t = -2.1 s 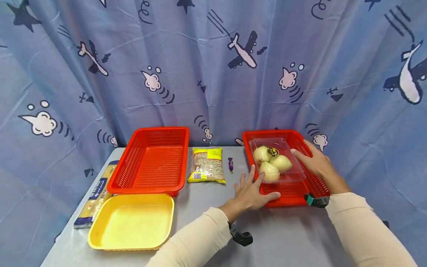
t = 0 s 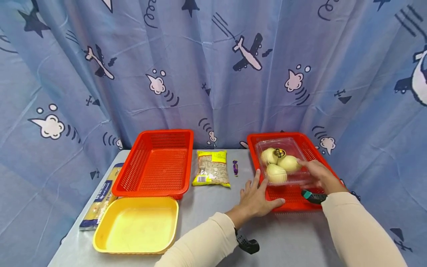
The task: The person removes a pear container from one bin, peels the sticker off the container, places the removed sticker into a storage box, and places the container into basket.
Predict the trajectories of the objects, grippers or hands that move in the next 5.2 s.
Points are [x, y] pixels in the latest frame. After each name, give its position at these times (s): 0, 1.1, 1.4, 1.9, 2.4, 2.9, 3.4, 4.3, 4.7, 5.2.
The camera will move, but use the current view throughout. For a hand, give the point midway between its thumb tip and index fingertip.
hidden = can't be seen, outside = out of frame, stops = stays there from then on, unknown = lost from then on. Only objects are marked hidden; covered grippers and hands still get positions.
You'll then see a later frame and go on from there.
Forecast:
clear plastic container of pears: [284, 162] [290, 150] [290, 148] [287, 144] [275, 148] [261, 154] [244, 162] [222, 190] [219, 200] [218, 208]
left hand: [282, 187] [282, 187] [282, 187] [271, 177] [261, 150] [254, 158] [237, 166] [211, 198] [207, 209] [207, 215]
right hand: [303, 164] [312, 152] [314, 149] [314, 145] [302, 147] [287, 155] [277, 165] [254, 197] [250, 207] [248, 214]

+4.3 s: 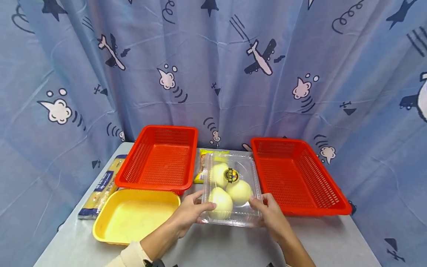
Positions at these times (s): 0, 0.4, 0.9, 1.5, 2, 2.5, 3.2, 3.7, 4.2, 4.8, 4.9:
clear plastic container of pears: [231, 188] [226, 199] [224, 207] stops
round yellow and black sticker: [231, 175] [231, 175] [231, 175] [231, 175] [231, 175] [231, 175] [231, 175] [231, 175] [231, 175] [224, 194] [224, 195]
left hand: [217, 196] [212, 207] [211, 213] [211, 213] [211, 216] stops
right hand: [260, 198] [254, 208] [252, 215] [251, 213] [250, 212] [253, 192] [235, 175] [230, 180] [228, 187] stops

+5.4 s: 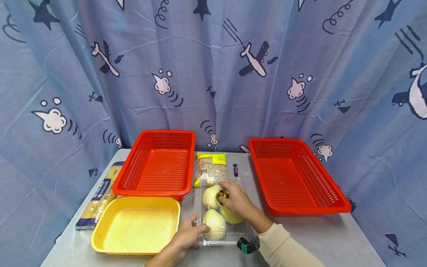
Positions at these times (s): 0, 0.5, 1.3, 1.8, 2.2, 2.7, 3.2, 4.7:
left hand: [211, 221] [211, 220] [211, 221] [208, 217] [196, 206] [180, 201] [161, 203] [125, 218]

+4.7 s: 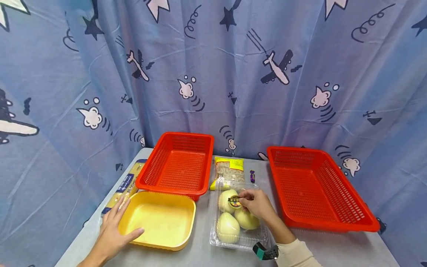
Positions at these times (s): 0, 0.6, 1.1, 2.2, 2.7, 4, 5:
round yellow and black sticker: [236, 202] [236, 201] [241, 199] [214, 188] [195, 186] [162, 200] [155, 216]
left hand: [145, 211] [144, 220] [141, 222] stops
right hand: [246, 199] [246, 199] [252, 197] [228, 188] [208, 185] [174, 198] [166, 214]

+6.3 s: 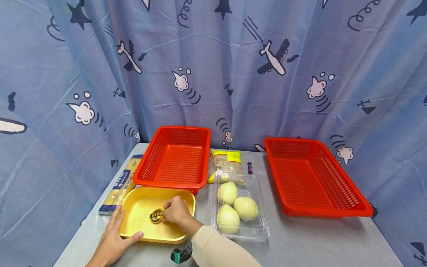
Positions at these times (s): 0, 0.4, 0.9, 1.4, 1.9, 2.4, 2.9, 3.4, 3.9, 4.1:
right hand: [171, 212] [171, 205] [170, 195] [179, 194] [192, 196] [215, 193] [237, 192] [258, 186] [264, 190] [262, 192]

